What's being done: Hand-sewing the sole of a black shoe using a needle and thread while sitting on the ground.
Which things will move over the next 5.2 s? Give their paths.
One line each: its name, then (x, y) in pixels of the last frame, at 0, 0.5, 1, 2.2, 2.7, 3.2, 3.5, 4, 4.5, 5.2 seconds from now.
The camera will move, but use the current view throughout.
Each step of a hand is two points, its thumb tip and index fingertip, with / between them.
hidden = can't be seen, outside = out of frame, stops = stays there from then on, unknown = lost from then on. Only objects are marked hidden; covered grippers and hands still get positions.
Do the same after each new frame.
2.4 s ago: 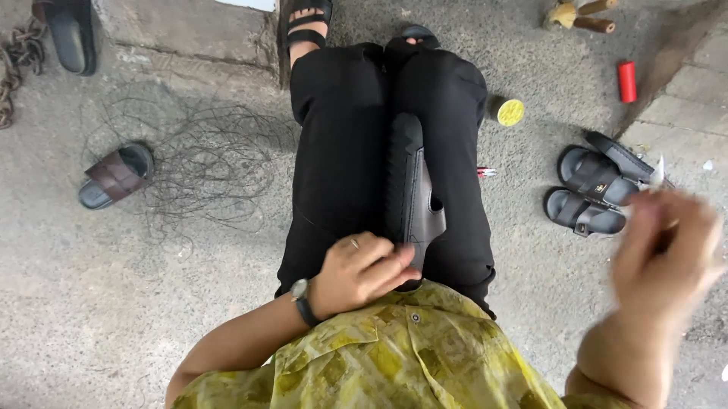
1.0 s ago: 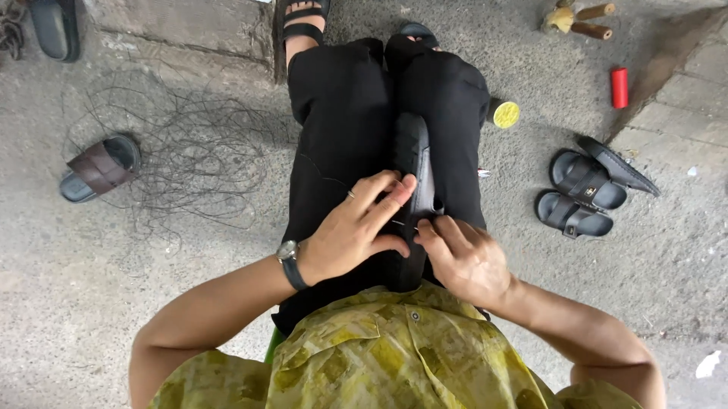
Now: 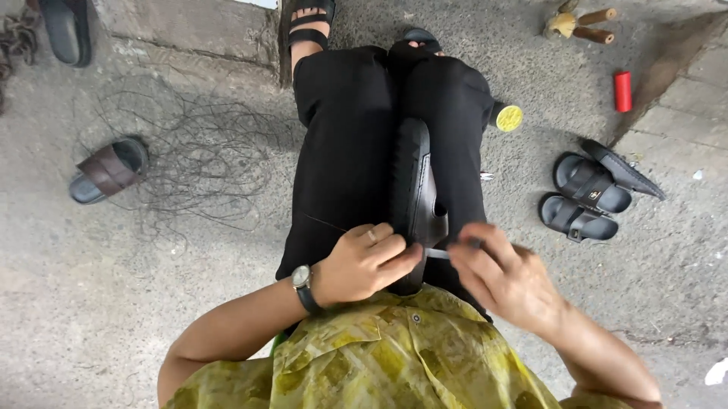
wooden-handled sewing awl: (450, 254) (530, 208) (456, 262) (425, 233) (435, 245) (447, 256) (454, 264) (452, 228) (459, 228) (471, 227)
black sewing thread: (328, 224) (467, 205) (395, 189) hidden (331, 216) (348, 208) (360, 203) (380, 194) hidden hidden
left hand: (412, 253)/(419, 251) (410, 265)/(381, 232) (369, 101)/(378, 150) (392, 258)/(403, 258) (411, 242)/(435, 224) (418, 266)/(405, 235) (402, 225)/(415, 240) (370, 140)/(371, 112) (419, 238)/(415, 179) (417, 229)/(417, 206)
right hand: (456, 264)/(451, 253) (540, 236)/(533, 203) (448, 244)/(436, 231) (425, 243)/(426, 223) (497, 247)/(461, 230) (629, 202)/(617, 194) (453, 257)/(446, 221) (465, 234)/(435, 216) (450, 236)/(427, 217) (480, 234)/(455, 208)

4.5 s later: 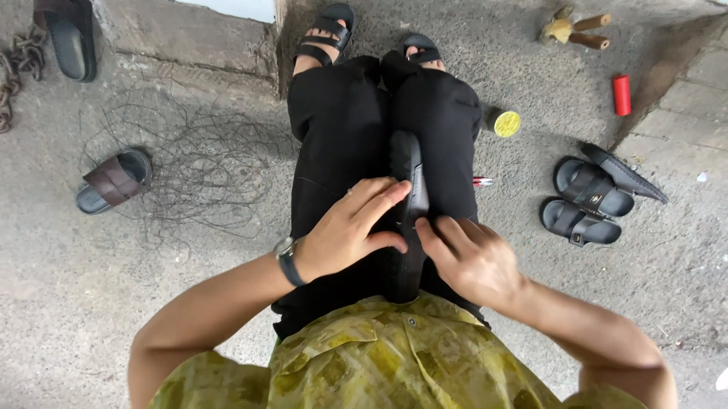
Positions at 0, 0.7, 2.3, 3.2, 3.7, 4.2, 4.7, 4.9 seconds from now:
wooden-handled sewing awl: (451, 237) (462, 237) (451, 246) (445, 227) (422, 224) stops
left hand: (411, 248)/(405, 191) (409, 239)/(408, 216) (402, 256)/(381, 240) (402, 245)/(402, 184) (407, 244)/(397, 200) (403, 248)/(387, 223) (405, 241)/(389, 215) (383, 232)/(385, 223)
right hand: (443, 245)/(420, 227) (471, 243)/(445, 219) (447, 263)/(454, 210) (455, 234)/(420, 218) (435, 231)/(423, 217) (432, 236)/(420, 224) (429, 231)/(416, 219) (426, 234)/(419, 217)

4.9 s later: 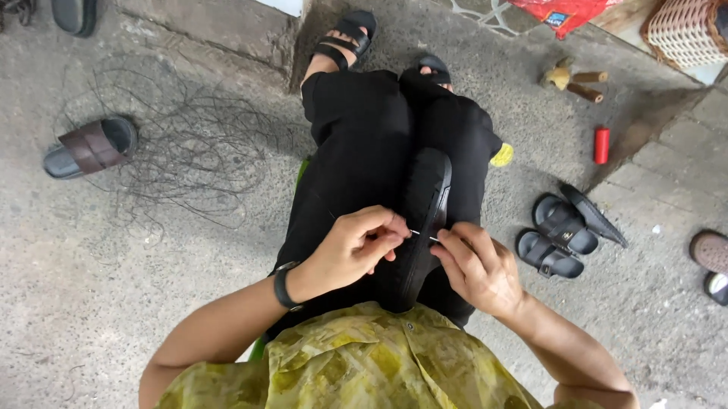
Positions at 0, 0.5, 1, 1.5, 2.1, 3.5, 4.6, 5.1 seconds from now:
black slide sandal with stitched sole: (422, 227) (426, 219) (430, 225) (428, 247) (430, 229) (420, 225) (431, 212) (440, 216)
wooden-handled sewing awl: (435, 239) (538, 239) (656, 239) (481, 280) (471, 237) (436, 232) (496, 252) (477, 255)
black sewing thread: (334, 216) (342, 212) hidden hidden hidden hidden (353, 196) (483, 188)
left hand: (402, 241)/(405, 232) (424, 248)/(446, 238) (434, 262)/(420, 257) (449, 193)/(454, 226) (429, 244)/(434, 202) (414, 252)/(398, 232) (438, 247)/(427, 251) (447, 243)/(458, 214)
right hand: (441, 248)/(438, 232) (494, 272)/(467, 255) (555, 237)/(566, 227) (469, 257)/(455, 247) (479, 242)/(448, 225) (441, 241)/(439, 225) (490, 262)/(483, 258) (445, 267)/(459, 233)

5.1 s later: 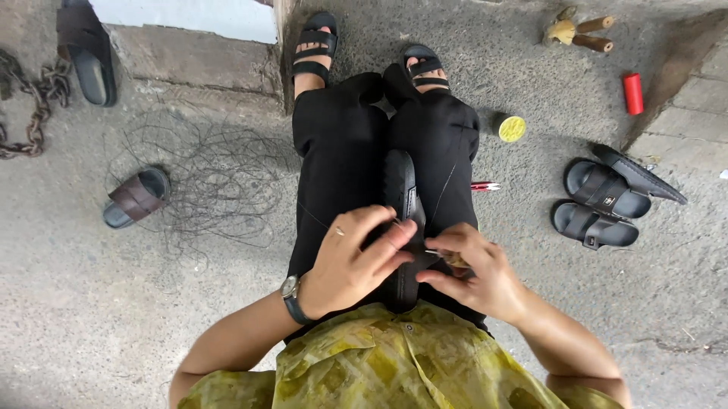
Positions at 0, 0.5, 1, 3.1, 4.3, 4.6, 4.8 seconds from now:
black slide sandal with stitched sole: (407, 225) (403, 250) (410, 277) (406, 241) (399, 234) stops
wooden-handled sewing awl: (450, 258) (450, 258) (468, 266) hidden (442, 232) (426, 230) (417, 228)
black sewing thread: (444, 191) (384, 225) (323, 260) hidden hidden hidden hidden
left hand: (415, 252)/(414, 225) (391, 251)/(380, 223) (419, 268)/(414, 267) (398, 271)/(378, 242) (396, 247)/(391, 189) (403, 244)/(397, 185) (403, 242)/(385, 205)
right hand: (422, 274)/(429, 239) (424, 254)/(424, 250) (443, 256)/(439, 244) (526, 255)/(533, 212) (444, 234)/(411, 224) (441, 237)/(413, 222) (431, 234)/(418, 220)

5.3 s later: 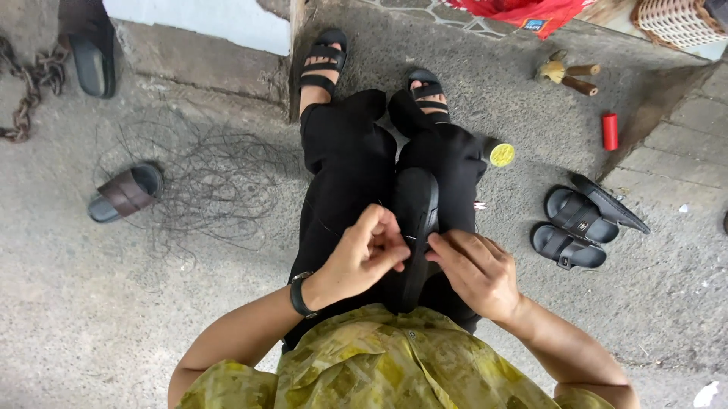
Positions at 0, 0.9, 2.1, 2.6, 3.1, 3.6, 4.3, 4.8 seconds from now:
black slide sandal with stitched sole: (415, 239) (424, 239) (416, 242) (417, 232) (415, 236) (413, 233) (413, 231) (408, 213)
wooden-handled sewing awl: (430, 244) hidden (566, 251) (464, 256) (455, 238) (454, 237) (450, 241) (431, 235)
black sewing thread: hidden (464, 246) hidden (409, 189) hidden hidden hidden (317, 228)
left hand: (405, 250)/(399, 231) (427, 264)/(420, 267) (405, 269)/(394, 246) (401, 123)/(408, 179) (413, 248)/(414, 200) (417, 247)/(413, 204) (419, 245)/(416, 199) (393, 258)/(397, 254)
right hand: (436, 252)/(431, 241) (512, 257)/(504, 252) (601, 234)/(592, 206) (448, 255)/(432, 249) (459, 243)/(432, 228) (458, 240)/(428, 224) (459, 242)/(432, 225) (431, 245)/(435, 227)

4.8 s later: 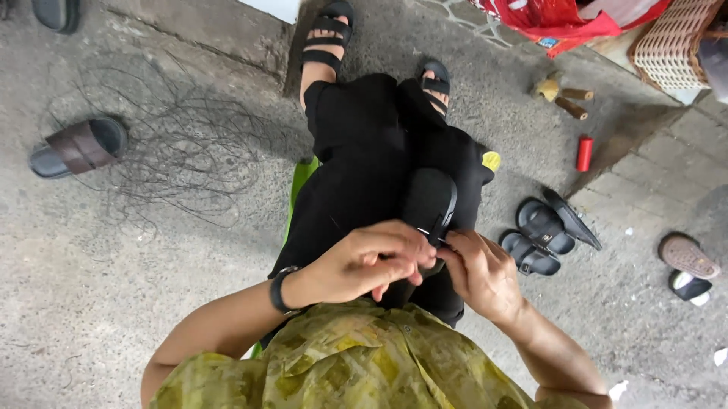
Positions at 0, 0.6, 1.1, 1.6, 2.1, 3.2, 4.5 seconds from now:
black slide sandal with stitched sole: (427, 218) (436, 229) (435, 226) (450, 225) (438, 241) (436, 239) (438, 233)
wooden-handled sewing awl: (441, 241) (469, 256) (479, 245) (463, 280) (494, 255) (479, 237) (508, 247)
black sewing thread: (337, 225) (370, 223) (361, 214) (394, 228) hidden hidden hidden
left hand: (414, 264)/(418, 261) (446, 258)/(432, 265) (444, 262)/(439, 264) (458, 297)/(454, 292) (430, 257)/(404, 250) (435, 246)/(441, 204) (444, 239)/(451, 221)
right hand: (439, 250)/(447, 234) (481, 263)/(466, 250) (476, 257)/(475, 239) (454, 278)/(453, 257) (472, 278)/(491, 242) (482, 242)/(454, 227) (500, 248)/(473, 228)

